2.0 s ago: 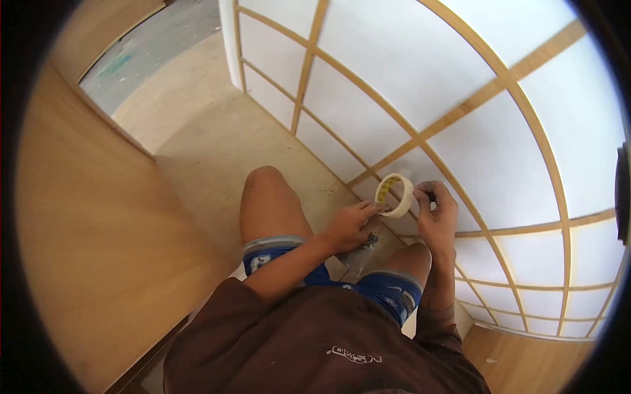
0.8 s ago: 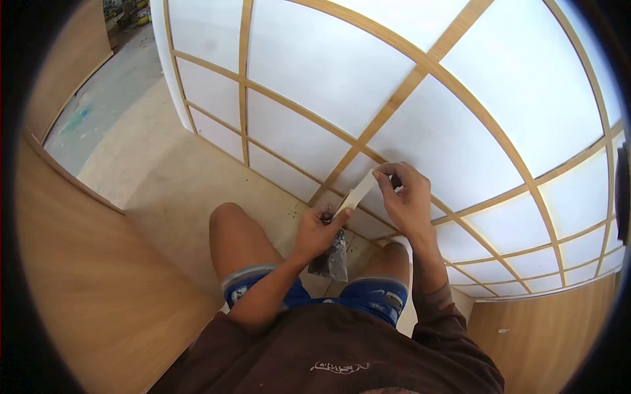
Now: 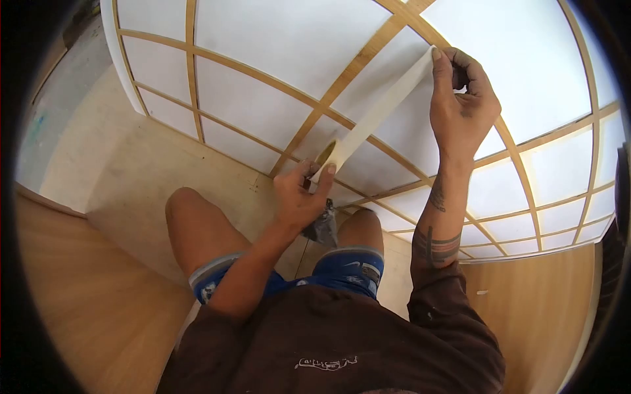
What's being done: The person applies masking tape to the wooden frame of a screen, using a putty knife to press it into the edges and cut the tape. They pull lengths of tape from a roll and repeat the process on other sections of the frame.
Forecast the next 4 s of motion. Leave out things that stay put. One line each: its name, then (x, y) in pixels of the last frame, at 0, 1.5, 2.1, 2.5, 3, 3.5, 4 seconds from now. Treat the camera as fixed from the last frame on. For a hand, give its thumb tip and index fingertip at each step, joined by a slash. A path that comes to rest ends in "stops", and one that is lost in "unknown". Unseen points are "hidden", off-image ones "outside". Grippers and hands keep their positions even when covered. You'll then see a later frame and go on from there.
masking tape roll: (326, 161) (323, 146) (323, 146) (322, 145) stops
metal putty knife: (322, 225) (316, 219) (316, 219) (316, 220) (315, 217) (311, 215) (323, 203)
left hand: (333, 165)/(323, 165) (324, 157)/(322, 161) (323, 157)/(323, 161) (325, 155)/(324, 158) (323, 154)/(324, 157) (320, 150)/(321, 157) (323, 157)/(322, 157)
right hand: (432, 55)/(439, 51) (417, 33)/(422, 33) (416, 34)/(423, 35) (423, 34)/(433, 44) (407, 48)/(416, 37) (405, 75)/(403, 66) (332, 195)/(327, 158)

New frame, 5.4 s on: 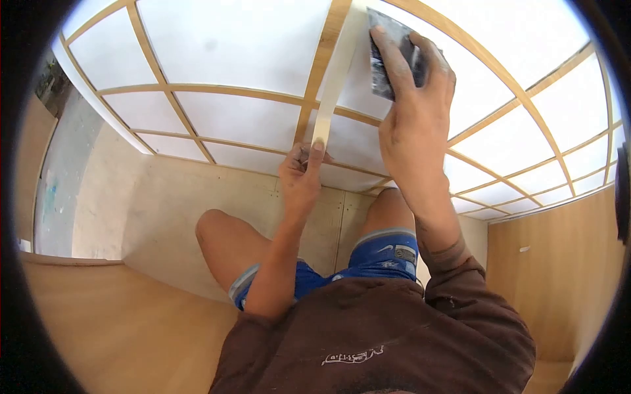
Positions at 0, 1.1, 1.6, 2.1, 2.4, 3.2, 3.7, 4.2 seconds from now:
masking tape roll: (320, 133) (321, 130) (321, 132) (319, 137) (318, 140) (316, 147) (319, 136) (320, 136)
metal putty knife: (394, 55) (366, 70) (360, 79) (355, 91) (350, 97) (347, 108) (386, 62) (364, 65)
right hand: (408, 96)/(378, 35) (365, 103)/(350, 52) (354, 113)/(344, 65) (341, 126)/(344, 76) (337, 132)/(341, 81) (336, 138)/(338, 93) (378, 96)/(379, 43) (374, 91)/(365, 40)

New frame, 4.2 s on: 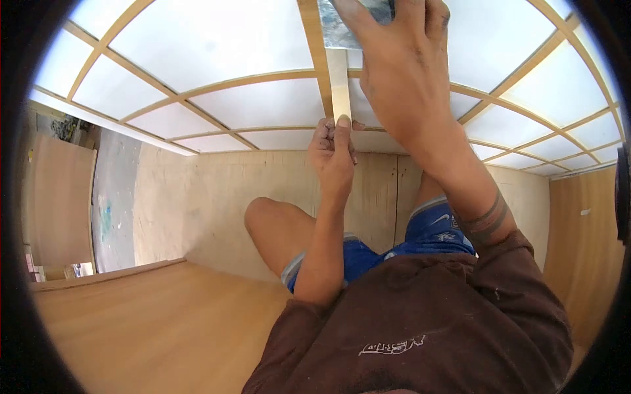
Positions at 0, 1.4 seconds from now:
masking tape roll: (341, 106) (344, 122)
metal putty knife: (350, 15) (359, 80)
right hand: (376, 43)/outside (360, 112)/(340, 68)

